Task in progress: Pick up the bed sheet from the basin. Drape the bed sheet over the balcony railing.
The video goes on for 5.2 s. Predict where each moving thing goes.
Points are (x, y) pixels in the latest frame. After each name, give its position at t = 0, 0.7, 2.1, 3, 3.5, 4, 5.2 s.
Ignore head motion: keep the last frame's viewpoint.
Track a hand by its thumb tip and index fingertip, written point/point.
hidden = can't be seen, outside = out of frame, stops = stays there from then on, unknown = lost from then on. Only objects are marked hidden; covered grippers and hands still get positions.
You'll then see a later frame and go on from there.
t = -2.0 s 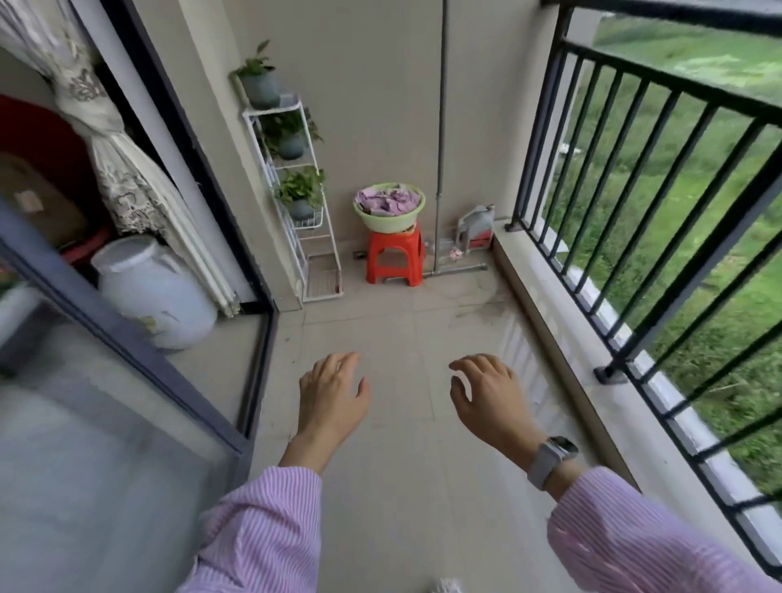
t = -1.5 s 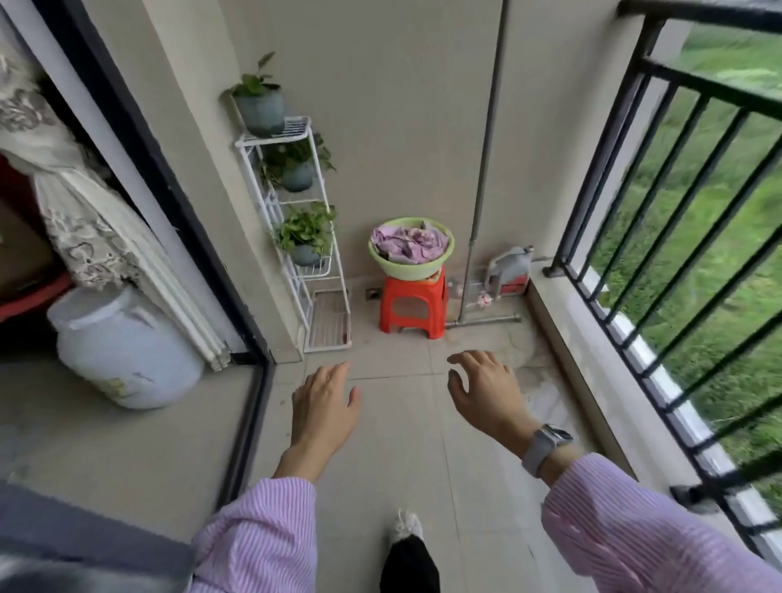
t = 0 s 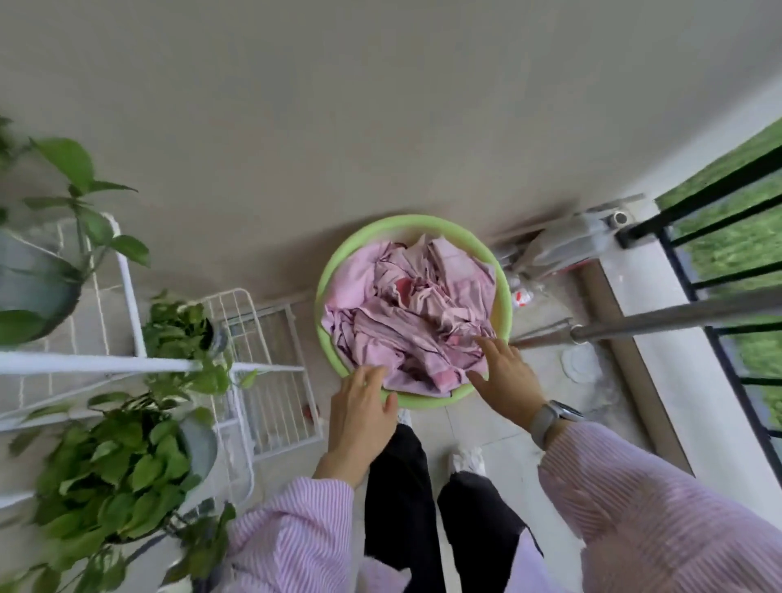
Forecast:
pink patterned bed sheet: (411, 312) (425, 299) (448, 244) (544, 184) (600, 93) (526, 184) outside
left hand: (391, 388)/(386, 363) (437, 324)/(412, 266) (409, 240)/(412, 229) unknown
right hand: (468, 370)/(476, 333) (468, 311)/(463, 310) (532, 204)/(515, 176) (668, 29)/outside unknown

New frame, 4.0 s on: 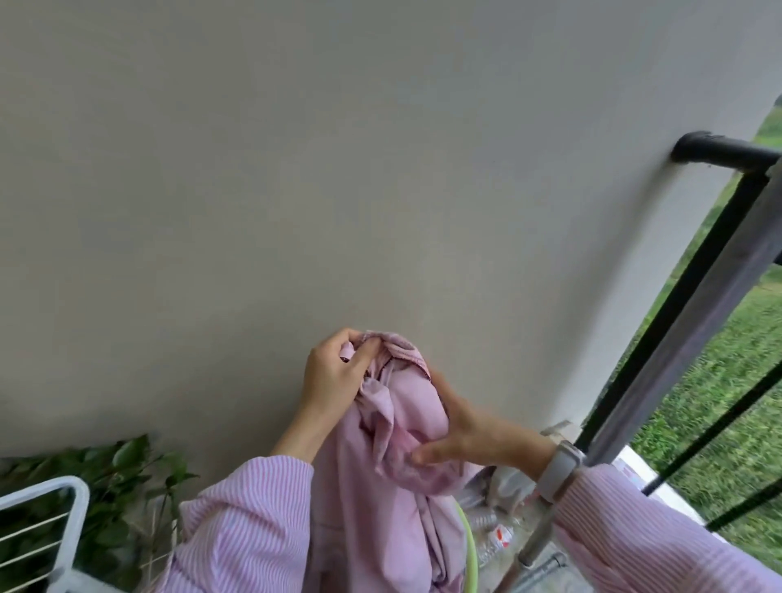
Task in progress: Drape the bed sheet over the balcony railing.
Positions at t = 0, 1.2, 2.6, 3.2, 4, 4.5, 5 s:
pink patterned bed sheet: (391, 465) (406, 427) (419, 293) outside outside hidden outside
left hand: (373, 339)/(370, 354) (431, 340)/(393, 272) (397, 127)/(379, 128) unknown
right hand: (410, 458)/(411, 371) (431, 282)/(427, 291) (446, 209)/(439, 150) outside unknown

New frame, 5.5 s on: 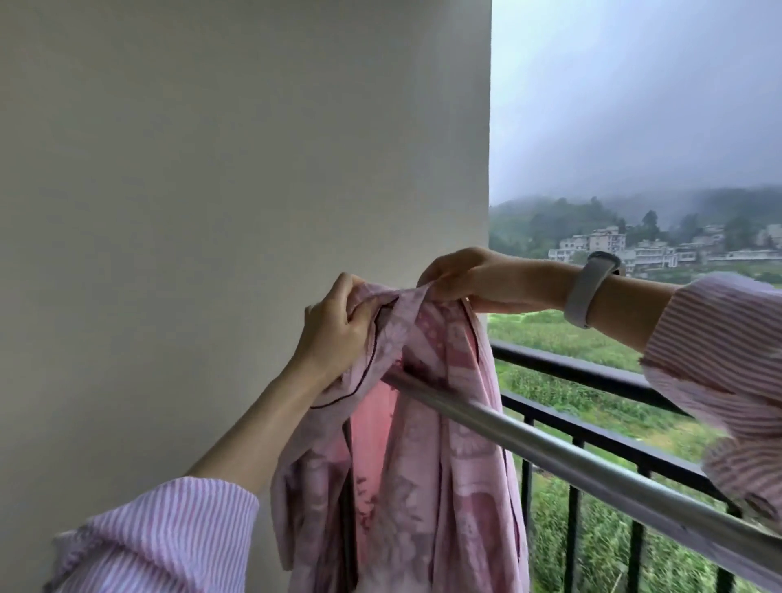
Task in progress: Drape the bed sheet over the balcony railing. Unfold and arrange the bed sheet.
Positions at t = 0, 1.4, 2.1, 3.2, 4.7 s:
pink patterned bed sheet: (403, 452) outside hidden hidden (407, 589)
left hand: (377, 294)/(374, 296) (676, 539)/(711, 576) outside unknown
right hand: (428, 300)/(419, 298) (760, 443)/(737, 490) outside unknown

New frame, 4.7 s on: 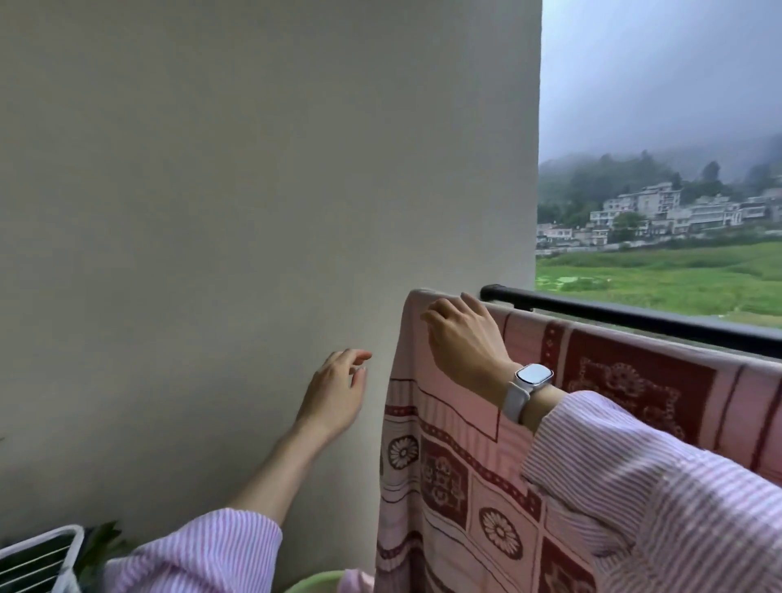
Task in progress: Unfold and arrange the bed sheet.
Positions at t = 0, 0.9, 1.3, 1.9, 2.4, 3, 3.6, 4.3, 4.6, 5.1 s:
pink patterned bed sheet: (501, 465) (440, 388) (461, 311) (581, 414) (640, 462) hidden hidden (486, 449) (451, 424) (473, 363)
left hand: (361, 365)/(368, 353) (397, 295)/(397, 301) (437, 178)/(442, 184) (647, 304)/(622, 323) (757, 346)/(759, 338) unknown
right hand: (436, 331)/(425, 321) (443, 280)/(446, 282) (538, 162)/(523, 163) (778, 289)/(776, 268) outside unknown

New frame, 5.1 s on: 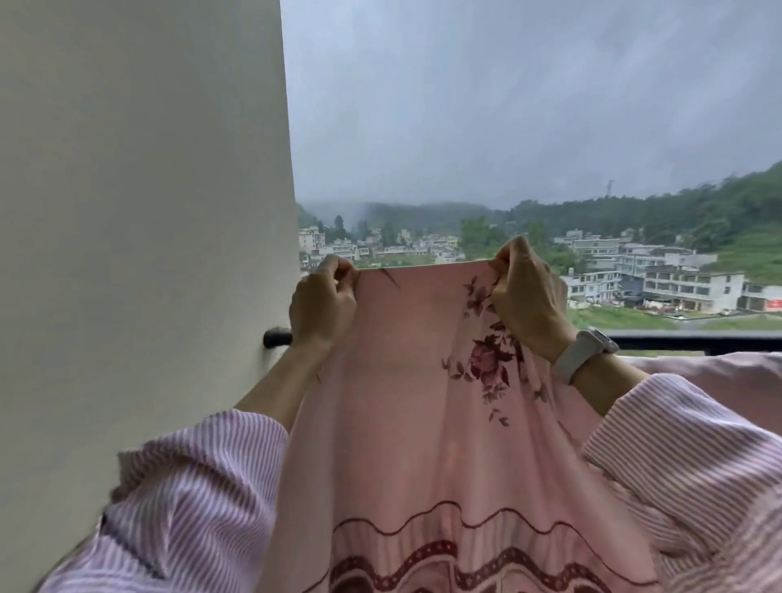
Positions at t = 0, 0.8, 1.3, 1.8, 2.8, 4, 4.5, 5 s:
pink patterned bed sheet: (452, 434) outside outside outside outside outside outside outside
left hand: (348, 270)/(351, 272) outside outside outside outside outside outside outside
right hand: (507, 274)/(501, 263) outside outside outside outside outside unknown

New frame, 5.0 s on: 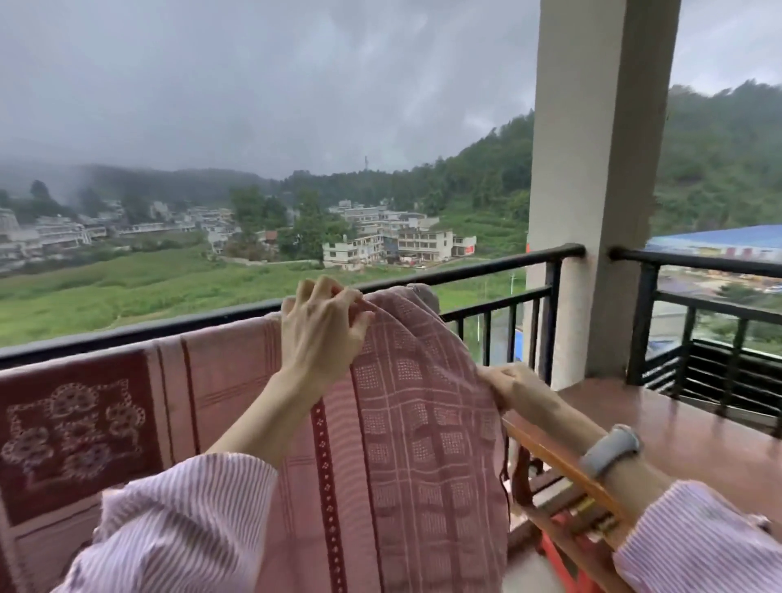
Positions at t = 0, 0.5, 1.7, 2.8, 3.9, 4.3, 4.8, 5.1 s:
pink patterned bed sheet: (299, 459) (303, 438) (311, 505) (288, 527) (257, 554) (285, 555) (305, 585) (322, 587)
left hand: (369, 313)/(356, 295) (357, 306)/(359, 305) (340, 326)/(328, 296) (382, 367)/(377, 375) outside outside outside outside
right hand: (472, 367)/(483, 401) (409, 286)/(413, 295) (442, 291)/(454, 325) (499, 345)/(504, 363) (510, 565)/(525, 590) outside outside outside

